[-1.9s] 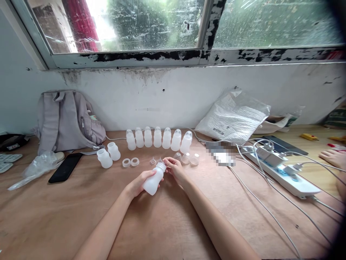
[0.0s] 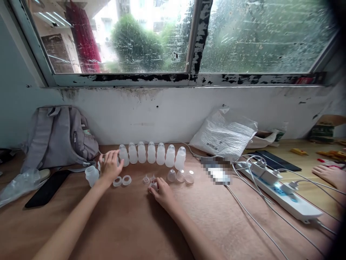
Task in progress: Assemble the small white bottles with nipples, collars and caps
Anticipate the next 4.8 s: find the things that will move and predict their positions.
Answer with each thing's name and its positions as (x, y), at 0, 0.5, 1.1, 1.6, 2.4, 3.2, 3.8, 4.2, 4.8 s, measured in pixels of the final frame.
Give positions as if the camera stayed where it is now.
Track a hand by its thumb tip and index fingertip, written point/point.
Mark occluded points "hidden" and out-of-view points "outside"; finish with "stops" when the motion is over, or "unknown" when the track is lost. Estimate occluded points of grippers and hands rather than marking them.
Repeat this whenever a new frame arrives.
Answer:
small white bottle: (124, 156) (124, 156) (124, 156) (124, 156) (124, 156) (124, 156) (124, 156) (125, 155) (136, 187)
white bottle collar: (152, 187) (151, 190) (146, 189) (134, 180) stops
clear dome cap: (122, 147) (122, 147) (122, 147) (122, 147) (122, 147) (122, 147) (122, 147) (123, 146) (138, 162)
left hand: (123, 160)/(122, 152) (152, 197)/(155, 183) (149, 196)/(151, 183) (136, 183)/(136, 174) (135, 183)/(134, 174) (136, 184)/(136, 174) (124, 151)/(121, 142) (127, 151)/(126, 145) (140, 188)/(135, 175)
right hand: (152, 187)/(153, 184) (151, 185)/(154, 189) (149, 186)/(150, 182) (160, 179)/(160, 177) (162, 181)/(159, 177) (161, 179)/(158, 176) (162, 181)/(160, 174) (162, 180)/(160, 175) (163, 183)/(161, 180)

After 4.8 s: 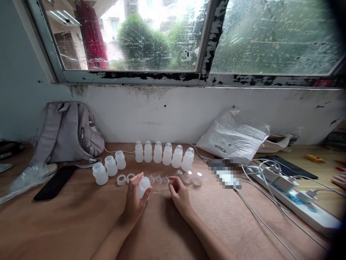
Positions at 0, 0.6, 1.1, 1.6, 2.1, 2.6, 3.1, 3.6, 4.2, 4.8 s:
small white bottle: (143, 187) (156, 197) (156, 213) (159, 211) (160, 209) (159, 200) (160, 201) (161, 208) (162, 224) (155, 208)
white bottle collar: hidden (162, 187) (166, 192) (167, 190) (166, 192) (163, 189) (165, 191) (167, 193) (171, 199) (163, 186)
clear bottle nipple: hidden hidden (170, 185) (170, 183) (168, 184) (166, 185) (168, 185) (169, 188) (173, 193) (165, 179)
clear dome cap: (146, 161) (166, 183) (169, 185) (169, 183) (169, 187) (200, 173) (200, 187) stops
left hand: (148, 188)/(143, 175) (163, 203)/(160, 188) (158, 198)/(169, 206) (162, 196)/(169, 204) (168, 207)/(166, 203) (166, 205)/(162, 194) (167, 208)/(163, 196) (171, 208)/(167, 205) (165, 205)/(176, 220) (157, 195)/(166, 204)
right hand: (170, 184)/(169, 181) (167, 189)/(165, 179) (172, 185)/(166, 183) (171, 182)/(166, 183) (168, 184)/(169, 190) (194, 171)/(202, 168) (195, 184)/(202, 183) (165, 189)/(168, 193) (165, 193)/(170, 198) (172, 181)/(167, 185)

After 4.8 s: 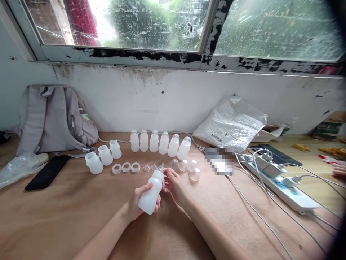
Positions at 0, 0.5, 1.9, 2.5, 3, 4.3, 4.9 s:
small white bottle: (150, 195) (153, 202) (126, 147) stops
white bottle collar: (158, 175) (166, 176) (160, 184) (155, 183) (150, 186) (114, 181) (111, 179)
clear bottle nipple: (161, 168) (168, 172) (163, 179) (159, 181) (154, 184) (150, 183) (146, 176)
left hand: (152, 183)/(162, 191) (161, 193)/(161, 192) (129, 147)/(127, 139) (156, 184)/(152, 169) (152, 191)/(154, 182) (117, 184)/(114, 174) (113, 181)/(106, 175)
right hand: (167, 170)/(163, 173) (171, 169)/(167, 167) (163, 176)/(161, 178) (162, 177)/(160, 179) (153, 186)/(153, 183) (151, 186)/(150, 183) (146, 177)/(146, 173)

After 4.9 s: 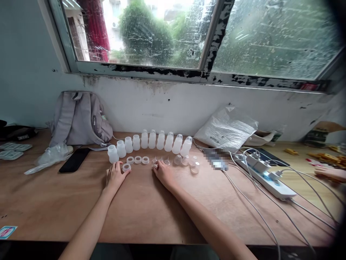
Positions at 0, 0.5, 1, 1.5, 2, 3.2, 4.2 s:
small white bottle: (144, 140) (144, 140) (144, 140) (144, 141) (149, 153) (163, 188) (162, 189)
white bottle collar: (145, 134) (145, 134) (145, 134) hidden hidden (173, 174) (172, 174)
clear dome cap: (145, 132) (145, 132) (145, 132) hidden hidden (177, 169) (191, 161)
left hand: (129, 169)/(123, 164) (130, 170)/(126, 165) (141, 154)/(141, 149) (149, 136)/(148, 132) (152, 147)/(151, 141) (171, 178)/(172, 178) (171, 179)/(170, 179)
right hand: (155, 167)/(155, 165) (155, 167)/(155, 164) (174, 168)/(172, 166) (176, 167)/(173, 166) (175, 167)/(173, 166) (177, 164)/(173, 168) (190, 157)/(186, 162)

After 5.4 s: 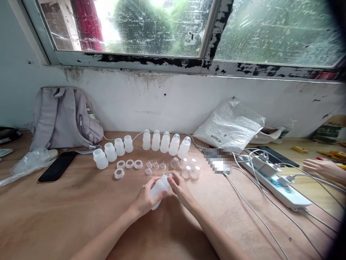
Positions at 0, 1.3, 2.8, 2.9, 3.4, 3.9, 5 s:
small white bottle: (158, 192) (157, 199) (154, 197) (153, 198) (152, 180) (153, 178) (138, 143)
white bottle collar: (167, 181) (168, 183) (166, 183) (166, 183) (172, 175) (167, 179) (167, 181)
left hand: (167, 192)/(164, 181) (160, 184)/(170, 194) (157, 181)/(164, 194) (156, 180)/(163, 195) (159, 187)/(153, 171) (159, 186)/(155, 166) (144, 141)/(141, 135)
right hand: (168, 177)/(168, 178) (173, 173)/(173, 178) (171, 176)/(170, 178) (170, 176)/(170, 180) (177, 171)/(176, 171) (172, 174)/(172, 175) (171, 174)/(170, 176)

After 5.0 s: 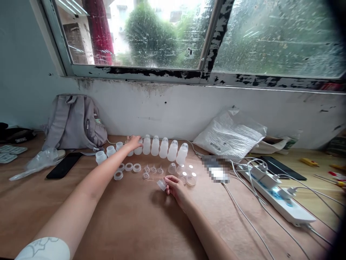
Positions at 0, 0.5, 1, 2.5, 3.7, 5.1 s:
white bottle collar: (162, 185) (160, 185) (152, 189) (127, 174) stops
clear bottle nipple: (165, 182) (165, 183) (157, 189) (152, 175) stops
left hand: (143, 145)/(141, 140) (140, 144)/(139, 138) (155, 196)/(154, 184) (128, 177)/(127, 166) (127, 178)/(129, 169) (146, 188)/(144, 174)
right hand: (165, 178)/(165, 180) (165, 179)/(165, 180) (158, 187)/(159, 186) (152, 176)/(152, 174) (154, 176)/(153, 175) (155, 177)/(153, 175)

